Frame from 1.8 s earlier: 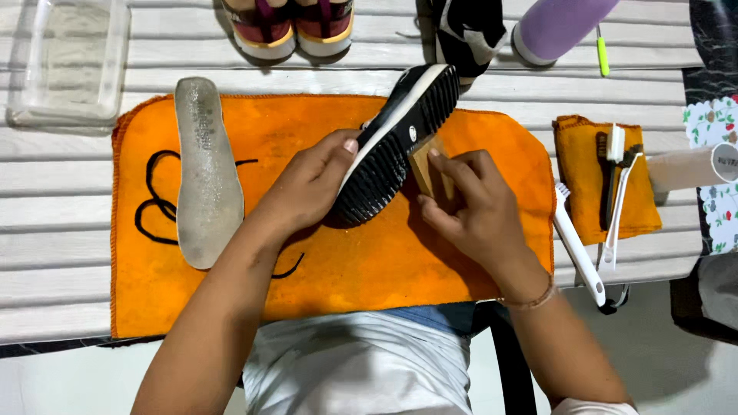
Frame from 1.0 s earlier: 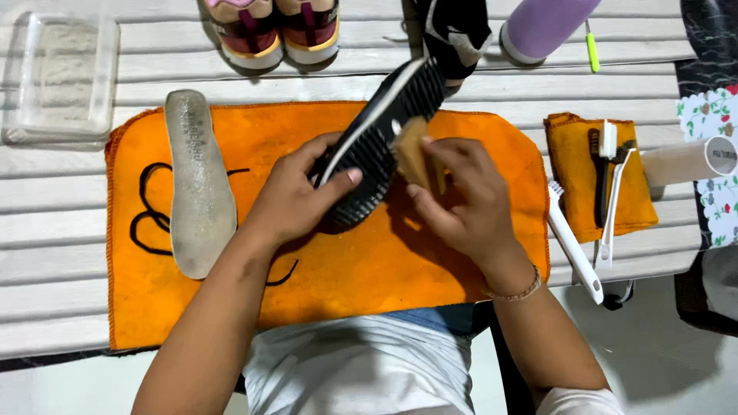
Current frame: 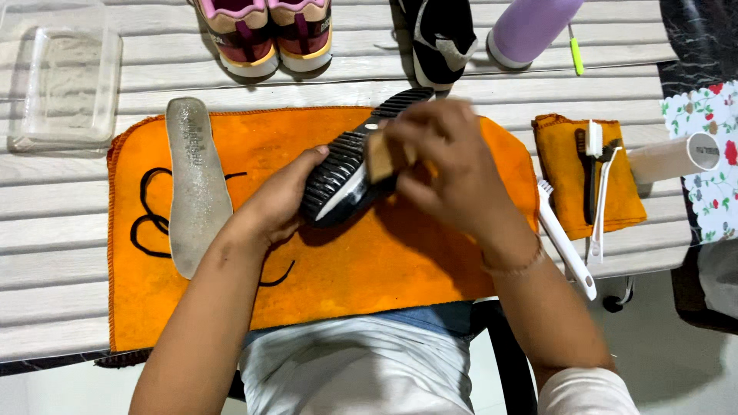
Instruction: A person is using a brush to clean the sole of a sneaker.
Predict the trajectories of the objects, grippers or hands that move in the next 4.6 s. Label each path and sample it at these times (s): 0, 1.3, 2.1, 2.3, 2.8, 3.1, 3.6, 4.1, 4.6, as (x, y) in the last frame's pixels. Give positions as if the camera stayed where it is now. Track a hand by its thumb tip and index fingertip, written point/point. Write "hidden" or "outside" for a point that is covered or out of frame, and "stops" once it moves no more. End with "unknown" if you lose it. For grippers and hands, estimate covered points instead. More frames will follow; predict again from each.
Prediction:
wooden block brush: (389, 153) (392, 159) (395, 158) (378, 188) (426, 121) (404, 156) (450, 119) (437, 134) (398, 173)
right hand: (393, 166)/(387, 128) (395, 152)/(391, 135) (400, 164)/(394, 134) (386, 185)/(372, 161) (420, 148)/(434, 98) (401, 184)/(411, 128) (445, 133)/(462, 91) (427, 155)/(445, 106) (398, 205)/(402, 159)

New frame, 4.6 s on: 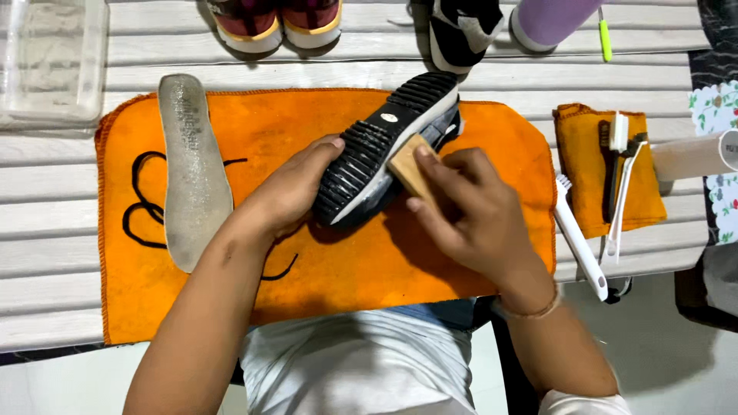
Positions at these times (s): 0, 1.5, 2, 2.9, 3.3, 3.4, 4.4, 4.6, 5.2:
wooden block brush: (415, 167) (371, 221) (353, 223) (411, 174) (421, 158) (460, 126) (408, 176) (454, 126) (388, 209)
left hand: (338, 141)/(358, 157) (341, 139)/(350, 164) (340, 141)/(341, 174) (337, 136)/(347, 178) (337, 136)/(346, 180) (337, 136)/(346, 184) (332, 129)/(350, 169) (339, 133)/(351, 194) (341, 137)/(367, 144)
right hand: (413, 201)/(420, 152) (375, 243)/(368, 217) (358, 237)/(361, 208) (393, 208)/(419, 139) (404, 191)/(429, 127) (441, 146)/(473, 89) (393, 208)/(419, 138) (435, 150)/(475, 90) (395, 240)/(391, 195)

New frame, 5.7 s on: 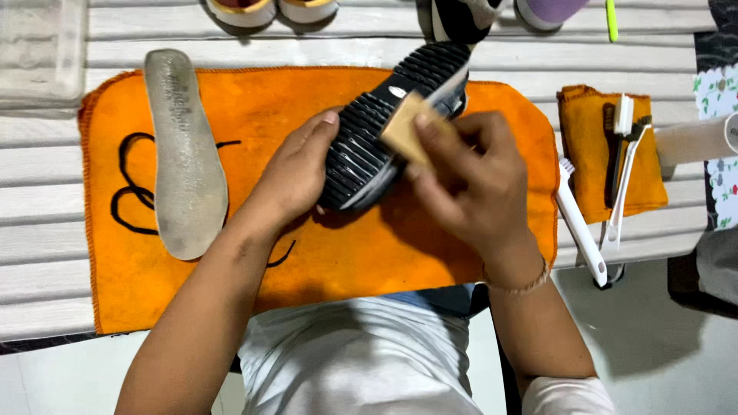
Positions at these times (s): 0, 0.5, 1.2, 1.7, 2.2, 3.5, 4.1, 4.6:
black sneaker with ribbed sole and white midsole: (385, 127) (387, 124) (379, 118) (380, 115) (362, 119) (364, 117) (376, 114) (374, 108)
wooden block brush: (413, 130) (414, 142) (414, 100) (414, 92) (389, 104) (382, 114) (419, 70) (412, 63)
left hand: (332, 116)/(362, 125) (339, 114)/(359, 110) (372, 162)/(338, 95) (355, 188)/(347, 93) (343, 182)/(345, 90) (341, 186)/(345, 92) (341, 185)/(350, 89) (342, 164)/(340, 88)
right hand: (415, 163)/(425, 116) (429, 154)/(425, 136) (426, 104)/(433, 96) (426, 107)/(428, 96) (406, 121)/(409, 114) (396, 112)/(366, 90) (416, 93)/(421, 49) (405, 88)/(416, 44)

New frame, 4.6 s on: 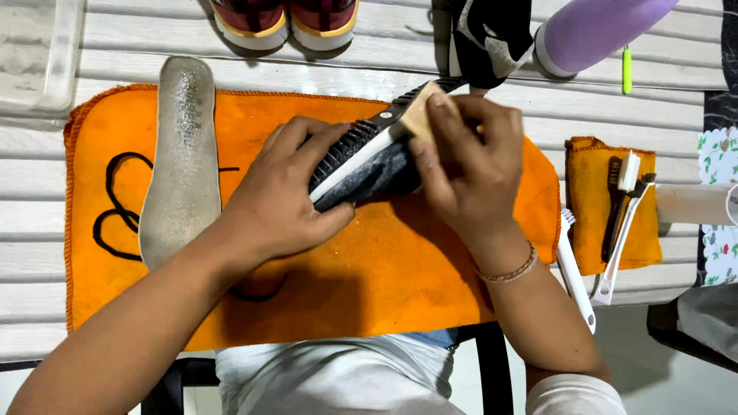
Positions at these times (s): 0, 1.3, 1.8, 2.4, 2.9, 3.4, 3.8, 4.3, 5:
black sneaker with ribbed sole and white midsole: (383, 150) (397, 158) (393, 156) (395, 159) stops
wooden block brush: (428, 114) (423, 125) (417, 161) (430, 124) (453, 105) (430, 124) (444, 108) (433, 131) (443, 107)
left hand: (345, 204)/(349, 126) (378, 240)/(372, 145) stops
right hand: (418, 137)/(435, 98) (421, 146)/(438, 108) (414, 186)/(415, 149) (425, 147)/(435, 120) (445, 125)/(456, 95) (428, 148)/(436, 116) (437, 134)/(450, 100) (424, 153)/(432, 121) (437, 130)/(449, 102)

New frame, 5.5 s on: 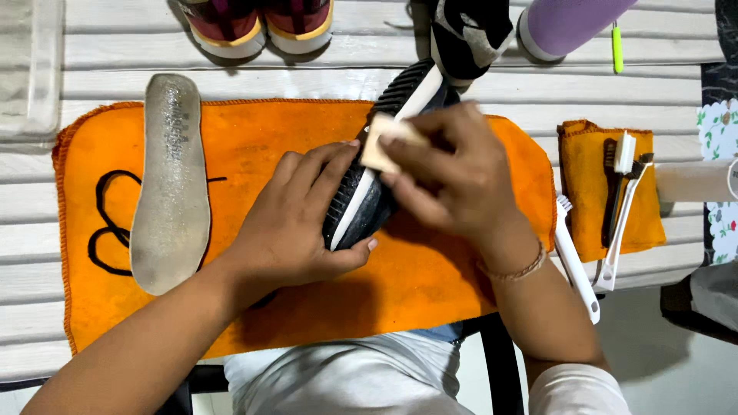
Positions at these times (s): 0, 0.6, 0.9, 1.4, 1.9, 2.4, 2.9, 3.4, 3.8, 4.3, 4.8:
wooden block brush: (390, 145) (423, 91) (396, 141) (428, 95) (437, 85) (400, 142) (397, 137) (440, 81) (436, 84) (409, 112) (401, 151)
right hand: (387, 171)/(388, 144) (415, 117)/(425, 90) (391, 168)/(392, 137) (418, 121)/(431, 93) (430, 107)/(441, 82) (400, 171)/(400, 138) (398, 164)/(403, 135) (430, 103)/(442, 79) (426, 105)/(438, 83) (405, 141)/(415, 108) (392, 182)/(396, 146)

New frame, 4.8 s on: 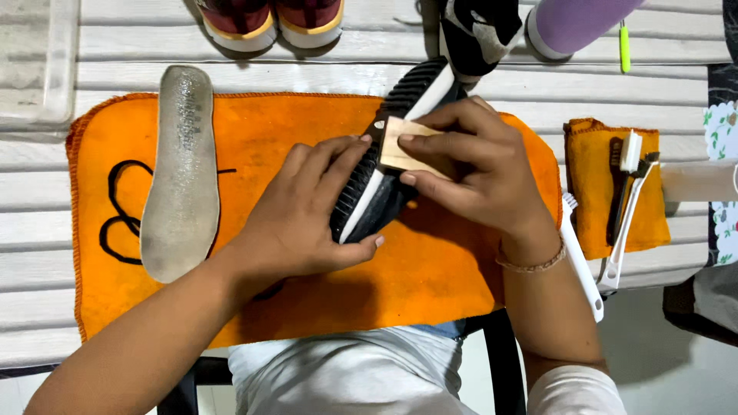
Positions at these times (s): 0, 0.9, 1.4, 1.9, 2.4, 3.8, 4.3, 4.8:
black sneaker with ribbed sole and white midsole: (389, 150) (387, 153) (393, 151) (391, 148) (394, 146) (400, 141) stops
wooden block brush: (411, 146) (415, 122) (451, 100) (395, 165) (380, 215) (361, 230) (366, 217) (383, 202)
right hand: (402, 176)/(406, 141) (413, 142)/(424, 116) (442, 119)/(454, 97) (392, 185)/(400, 159) (382, 240)/(375, 209) (364, 262)/(353, 227) (374, 249)/(366, 213) (380, 235)/(377, 198)

